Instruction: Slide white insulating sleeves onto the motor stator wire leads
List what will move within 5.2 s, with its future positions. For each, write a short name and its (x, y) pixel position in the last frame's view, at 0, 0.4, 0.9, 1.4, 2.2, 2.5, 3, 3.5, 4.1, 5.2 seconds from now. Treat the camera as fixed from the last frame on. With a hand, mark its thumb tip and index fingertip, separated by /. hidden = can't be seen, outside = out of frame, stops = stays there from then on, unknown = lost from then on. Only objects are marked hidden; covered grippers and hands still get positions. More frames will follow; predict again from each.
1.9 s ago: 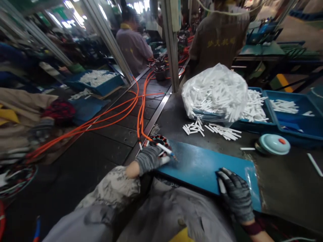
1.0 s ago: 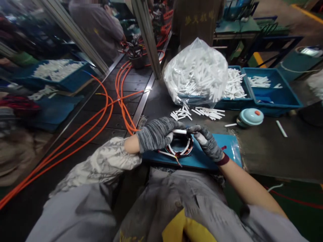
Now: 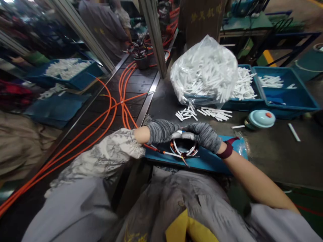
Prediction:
motor stator with orange wire leads: (184, 144) (186, 145) (182, 142) (180, 131) (180, 137) (180, 137) (179, 138) (178, 137) hidden (178, 137)
white insulating sleeve: hidden hidden hidden hidden (213, 124) (206, 131) (203, 132) (200, 132) stops
white insulating sleeve: hidden hidden hidden hidden hidden hidden hidden hidden (229, 149) (205, 152)
left hand: (179, 135)/(173, 133) (192, 137)/(183, 134) (190, 121)/(189, 122) (178, 142)/(180, 135) (185, 144)/(186, 138) (181, 144)/(186, 141) (181, 141)/(187, 134) (152, 166)/(165, 159) unknown
right hand: (182, 134)/(180, 132) (195, 136)/(192, 133) (195, 117)/(193, 119) (195, 120)/(194, 116) (217, 125)/(213, 120) (209, 133)/(205, 129) unknown

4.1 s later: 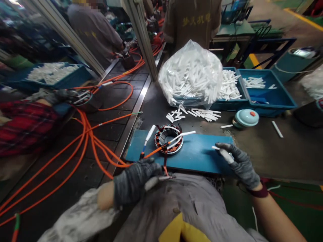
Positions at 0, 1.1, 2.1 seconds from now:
white insulating sleeve: (217, 149) (193, 152) (202, 166)
right hand: (220, 150)/(217, 145) (196, 153)/(191, 148) (193, 156)/(192, 152)

